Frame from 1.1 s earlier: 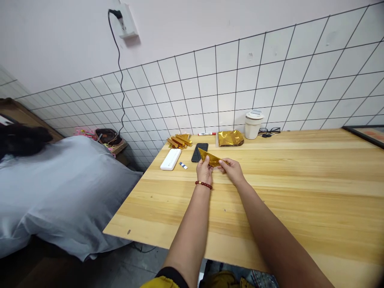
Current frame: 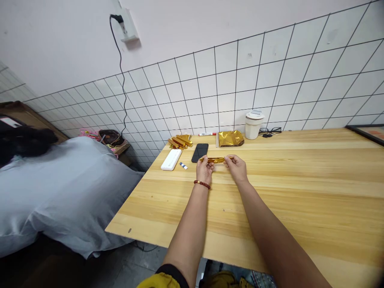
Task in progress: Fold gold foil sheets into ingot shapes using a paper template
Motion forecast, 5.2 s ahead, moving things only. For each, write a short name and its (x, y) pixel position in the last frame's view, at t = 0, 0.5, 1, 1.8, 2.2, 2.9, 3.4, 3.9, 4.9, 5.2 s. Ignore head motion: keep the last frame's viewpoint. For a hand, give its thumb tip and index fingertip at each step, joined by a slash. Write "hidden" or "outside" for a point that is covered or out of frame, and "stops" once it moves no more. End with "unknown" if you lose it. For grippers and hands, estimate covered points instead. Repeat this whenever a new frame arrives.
gold foil ingot: (215, 160) (219, 159) (220, 159) (220, 158) (221, 159) (222, 159) (220, 156) (221, 166) (222, 158) (224, 158)
left hand: (208, 154)/(206, 156) (214, 158)/(210, 152) (211, 154)/(210, 151) (210, 156)/(210, 153) (212, 155)/(211, 154) (212, 155)/(212, 153) (222, 157)/(218, 153) (224, 164)/(224, 161) (214, 156)/(208, 151) (218, 157)/(216, 156)
right hand: (225, 156)/(225, 158) (229, 155)/(227, 153) (229, 154)/(227, 160) (230, 154)/(228, 154) (229, 157)/(228, 153) (230, 156)/(228, 152) (231, 153)/(229, 157) (224, 157)/(224, 153) (232, 154)/(229, 155) (234, 152)/(229, 156)

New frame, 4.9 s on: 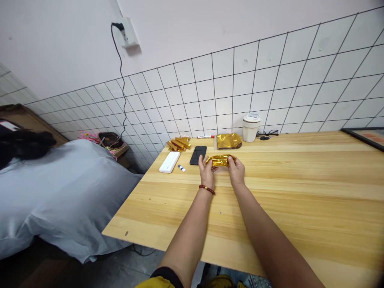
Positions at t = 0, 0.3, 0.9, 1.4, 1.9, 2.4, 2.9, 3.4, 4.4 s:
left hand: (212, 159)/(205, 154) (215, 159)/(214, 159) (220, 161)/(214, 155) (213, 158)/(211, 158) (213, 158)/(212, 158) (217, 159)/(216, 160) (216, 160)/(214, 159) (210, 157)/(211, 154) (198, 157)/(208, 155)

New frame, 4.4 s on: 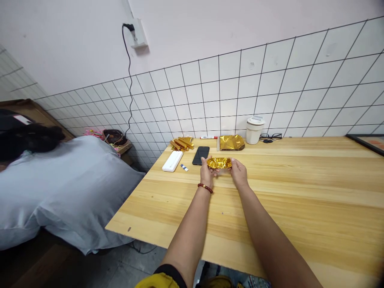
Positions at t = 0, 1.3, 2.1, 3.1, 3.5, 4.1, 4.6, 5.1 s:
gold foil ingot: (219, 163) (357, 166) stops
left hand: (202, 156)/(211, 156) (212, 156)/(218, 159) (210, 157)/(216, 161) (223, 166)/(224, 167) (223, 166)/(223, 167) (236, 149)/(235, 142) (208, 141)/(212, 137) (197, 137)/(197, 139)
right hand: (234, 158)/(228, 159) outside (264, 171)/(261, 173) (261, 175)/(260, 177) (263, 149)/(261, 153) (250, 148)/(250, 150) (250, 147)/(250, 149) (247, 148)/(247, 150)

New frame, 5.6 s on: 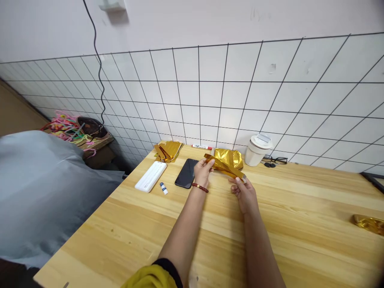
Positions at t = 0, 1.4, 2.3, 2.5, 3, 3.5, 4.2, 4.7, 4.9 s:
folded gold foil strip: (225, 166) (230, 172) (220, 171) (221, 172) (229, 174) (230, 175) (194, 160) (173, 151) (175, 151)
left hand: (217, 160)/(211, 161) (226, 171)/(227, 162) (207, 158)/(217, 165) (209, 158)/(216, 163) (226, 172)/(224, 163) (231, 176)/(230, 165) unknown
right hand: (236, 178)/(235, 177) (245, 179)/(249, 176) (237, 185)/(235, 177) (240, 182)/(235, 178) (242, 178)/(242, 179) (243, 177)/(244, 179) (238, 177)/(238, 178) (237, 178)/(237, 178) (247, 179)/(248, 179)

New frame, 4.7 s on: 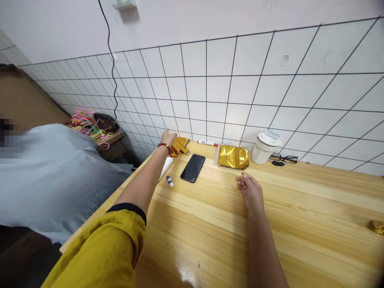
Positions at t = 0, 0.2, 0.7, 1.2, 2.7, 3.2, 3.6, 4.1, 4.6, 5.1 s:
gold foil sheet with beige paper backing: (233, 157) (233, 157) (232, 155) (233, 161) (216, 241) (239, 263) outside outside outside outside
left hand: (179, 135)/(173, 129) (217, 156)/(221, 147) (223, 167)/(225, 166) (226, 171)/(225, 172) (207, 230)/(208, 213) (237, 273)/(231, 236) outside/(225, 264) outside/(229, 272) outside/(229, 284) outside/(247, 275)
right hand: (242, 174)/(243, 174) (252, 176)/(254, 175) (257, 177)/(258, 176) (258, 176)/(260, 176) (218, 250)/(216, 229) (232, 287)/(227, 246) outside/(258, 278) outside/(239, 263) outside/(244, 265) outside/(235, 260)

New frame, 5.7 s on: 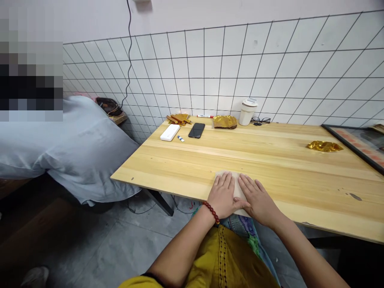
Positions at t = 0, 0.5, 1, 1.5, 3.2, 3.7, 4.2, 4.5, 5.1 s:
gold foil sheet with beige paper backing: (236, 190) (235, 182) (234, 163) (234, 176) (235, 154) stops
left hand: (249, 201)/(235, 177) (245, 188)/(234, 169) (242, 165)/(232, 154) (245, 185)/(234, 165) (233, 156)/(232, 149) (234, 156)/(232, 149) (230, 151)/(228, 143) (228, 155)/(230, 148) (222, 150)/(217, 149)
right hand: (236, 198)/(235, 179) (237, 187)/(234, 171) (234, 166)/(234, 156) (234, 181)/(234, 167) (234, 159)/(237, 152) unknown

